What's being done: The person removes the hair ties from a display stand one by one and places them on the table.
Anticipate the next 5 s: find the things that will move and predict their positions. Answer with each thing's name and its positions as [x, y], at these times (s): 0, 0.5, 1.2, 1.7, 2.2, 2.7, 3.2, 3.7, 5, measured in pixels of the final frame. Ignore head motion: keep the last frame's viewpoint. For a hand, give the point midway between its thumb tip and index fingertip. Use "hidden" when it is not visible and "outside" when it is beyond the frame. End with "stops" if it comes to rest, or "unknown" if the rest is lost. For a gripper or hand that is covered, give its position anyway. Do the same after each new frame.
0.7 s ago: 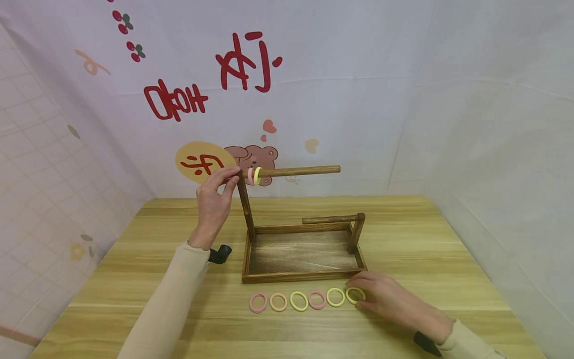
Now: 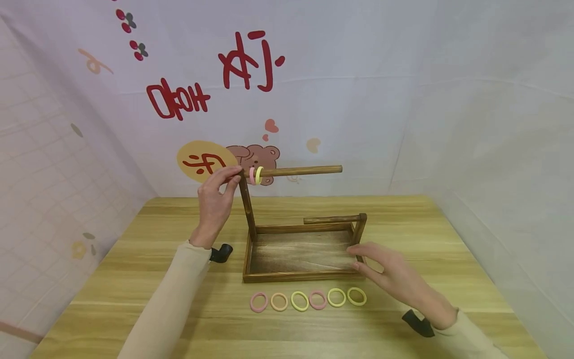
right hand: [353, 261] [331, 233] [295, 199] [276, 185] [261, 178] [256, 175] [255, 175] [255, 175] [260, 173]

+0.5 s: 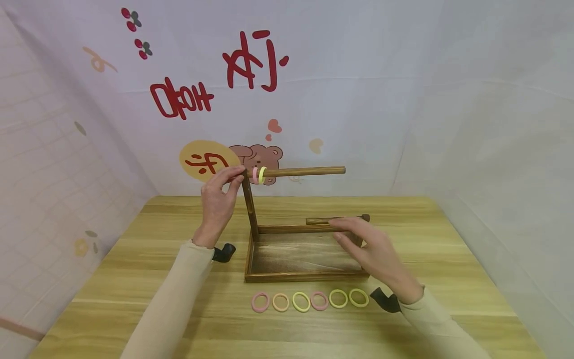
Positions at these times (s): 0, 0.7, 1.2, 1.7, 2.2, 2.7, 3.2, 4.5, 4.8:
right hand: [334, 234] [298, 200] [279, 185] [264, 178] [260, 175] [258, 175] [258, 175] [263, 173] [265, 174]

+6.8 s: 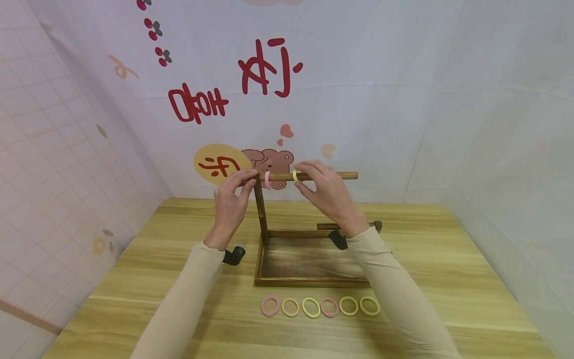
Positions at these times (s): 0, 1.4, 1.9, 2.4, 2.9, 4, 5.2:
yellow hair tie: [295, 176] [308, 173] [311, 174] [314, 175] [320, 173] [331, 174] [344, 174]
right hand: [295, 175] [307, 174] [311, 174] [315, 174] [319, 173] [331, 174] [344, 174]

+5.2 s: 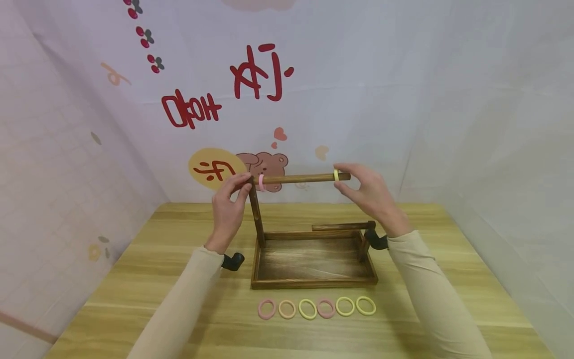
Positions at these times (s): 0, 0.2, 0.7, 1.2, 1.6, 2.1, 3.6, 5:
yellow hair tie: [336, 176] [337, 175] [344, 176] [358, 175] [373, 187] [386, 218] [388, 289] [387, 305]
right hand: [336, 175] [337, 175] [345, 175] [358, 176] [374, 189] [386, 220] [386, 292] [381, 282]

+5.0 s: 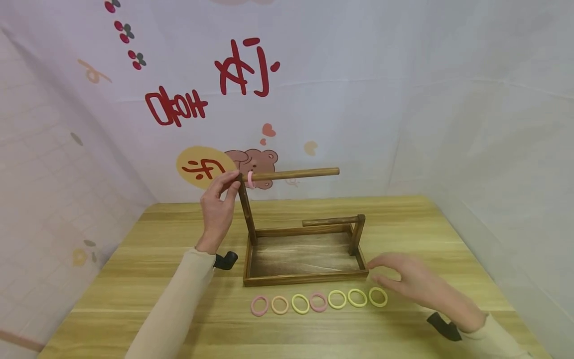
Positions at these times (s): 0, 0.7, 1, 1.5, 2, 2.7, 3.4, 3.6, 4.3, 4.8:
pink hair tie: [249, 179] [249, 179] [249, 179] [249, 179] [249, 179] [249, 180] [249, 180] [250, 178] [256, 176] [261, 176]
right hand: [371, 275] [329, 228] [304, 206] [272, 188] [253, 181] [247, 180] [247, 179] [247, 179] [255, 177] [259, 176]

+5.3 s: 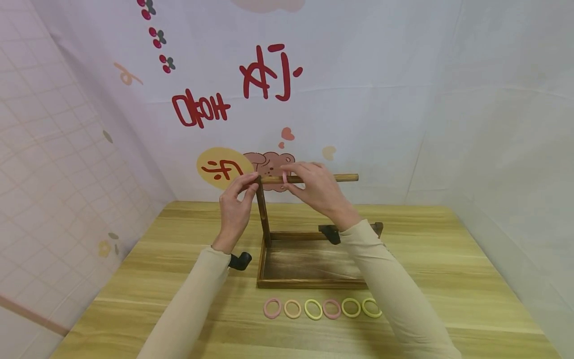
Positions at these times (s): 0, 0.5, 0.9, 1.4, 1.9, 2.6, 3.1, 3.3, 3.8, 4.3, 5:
pink hair tie: [284, 178] [289, 177] [292, 178] [296, 178] [299, 179] [308, 179] [313, 178] [316, 178] [322, 178] [325, 177] [330, 177]
right hand: [283, 177] [287, 177] [290, 178] [294, 178] [297, 178] [305, 178] [311, 178] [314, 177] [320, 178] [323, 178] [328, 177]

